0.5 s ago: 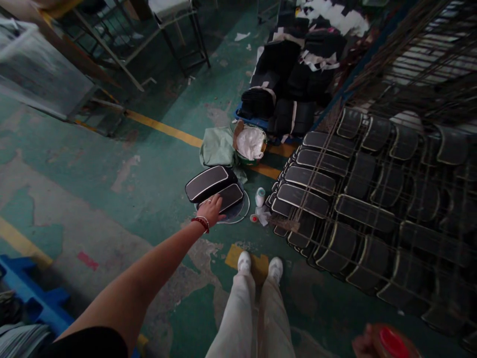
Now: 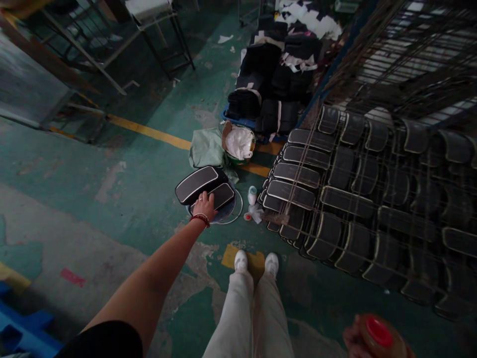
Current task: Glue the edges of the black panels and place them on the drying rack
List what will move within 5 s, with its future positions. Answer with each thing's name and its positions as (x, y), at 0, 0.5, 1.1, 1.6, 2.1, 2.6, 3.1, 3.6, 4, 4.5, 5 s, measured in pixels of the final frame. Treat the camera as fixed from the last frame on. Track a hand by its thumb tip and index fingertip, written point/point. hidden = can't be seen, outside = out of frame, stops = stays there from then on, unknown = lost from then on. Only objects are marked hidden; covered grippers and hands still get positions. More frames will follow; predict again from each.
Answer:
black panel with white edging: (217, 198) (228, 257) hidden hidden hidden hidden hidden hidden hidden hidden hidden
left hand: (215, 212)/(213, 194) (228, 247)/(232, 237) unknown

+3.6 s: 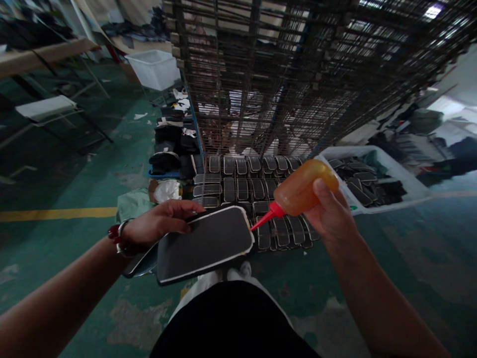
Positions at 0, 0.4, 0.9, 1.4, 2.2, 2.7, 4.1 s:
amber glue bottle with red nozzle: (304, 188) (304, 187) (303, 180) (290, 189) (271, 212) (265, 218) (279, 205)
black panel with white edging: (206, 245) (206, 236) (210, 233) (209, 230) (205, 223) (196, 211) (202, 202)
left hand: (194, 233)/(209, 220) (193, 224)/(203, 206) (198, 221)/(203, 203) (200, 217)/(201, 201) (195, 209)/(195, 196) (185, 200)/(184, 190) (186, 207)/(179, 201)
right hand: (319, 179)/(314, 173) (316, 177)/(313, 169) (315, 172)/(307, 170) (300, 182)/(293, 181) (278, 212)/(275, 202) (273, 218)/(269, 201) (283, 213)/(292, 193)

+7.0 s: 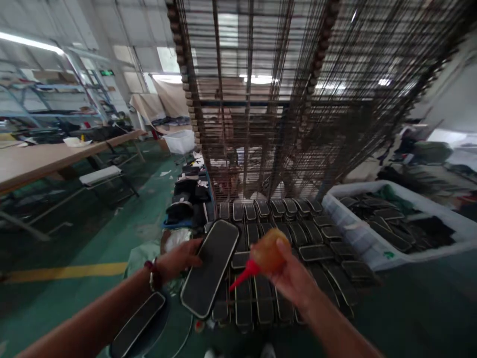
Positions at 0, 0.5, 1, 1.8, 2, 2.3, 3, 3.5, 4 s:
amber glue bottle with red nozzle: (268, 253) (291, 223) (292, 228) (282, 244) (278, 250) (272, 262) (254, 288) (251, 281) (237, 240)
black panel with white edging: (211, 267) (211, 284) (211, 281) (209, 282) (208, 282) (206, 284) (197, 274) (194, 258) (202, 280)
left hand: (202, 271)/(213, 247) (198, 272)/(215, 245) (200, 262)/(211, 242) (205, 272)/(218, 256) (204, 272)/(218, 255) (201, 271)/(216, 254) (192, 262)/(200, 249) (185, 253)/(188, 244) (195, 273)/(203, 258)
right hand: (278, 241)/(267, 241) (300, 220)/(295, 215) (299, 221)/(295, 219) (288, 238)/(286, 236) (284, 245)/(282, 240) (278, 259)/(278, 244) (257, 301)/(262, 260) (254, 282)/(259, 258) (239, 235)/(246, 229)

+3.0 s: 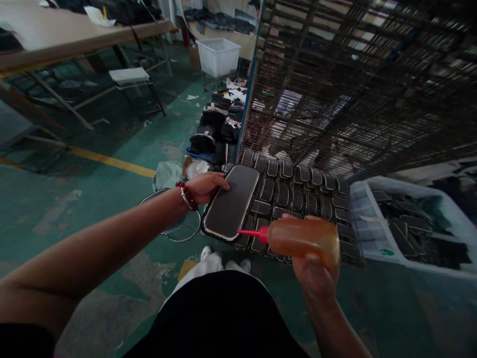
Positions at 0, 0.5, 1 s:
amber glue bottle with red nozzle: (301, 239) (292, 230) (283, 188)
black panel with white edging: (232, 203) (228, 188) (235, 209)
left hand: (230, 191)/(237, 182) (222, 180)/(225, 173) (230, 201)/(238, 191)
right hand: (308, 253)/(315, 218) (301, 234)/(304, 214) (291, 185)/(295, 182)

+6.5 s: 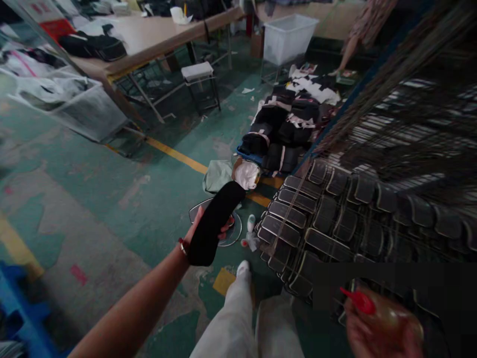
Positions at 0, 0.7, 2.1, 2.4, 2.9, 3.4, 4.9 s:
black panel with white edging: (215, 223) hidden hidden hidden hidden hidden (422, 311)

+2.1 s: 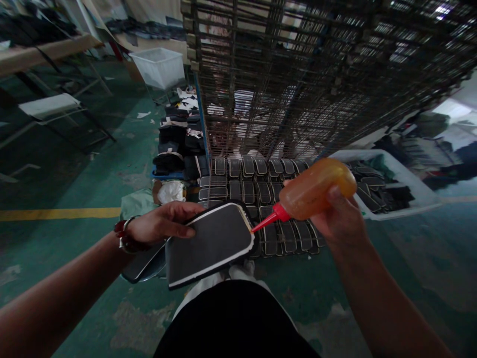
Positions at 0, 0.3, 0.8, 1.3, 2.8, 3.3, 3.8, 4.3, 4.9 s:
amber glue bottle with red nozzle: (315, 190) (318, 190) (316, 188) (302, 197) (284, 223) (288, 221) (284, 217) (261, 219) (264, 227)
black panel with white edging: (209, 245) (212, 236) (215, 235) (213, 237) (198, 215) (208, 206) (207, 206) (197, 200) (225, 195)
left hand: (196, 235)/(214, 219) (200, 228)/(213, 211) (207, 223)/(214, 207) (210, 219)/(215, 205) (186, 201)/(193, 192) (189, 203)/(191, 196) (188, 204)/(190, 196) (185, 205)/(180, 200) (219, 203)/(217, 201)
right hand: (337, 185)/(327, 167) (338, 183)/(327, 172) (331, 182)/(323, 173) (315, 193)/(311, 183) (294, 227)/(291, 203) (294, 228)/(298, 204) (291, 221)/(294, 199) (273, 211)/(261, 206) (276, 220)/(265, 213)

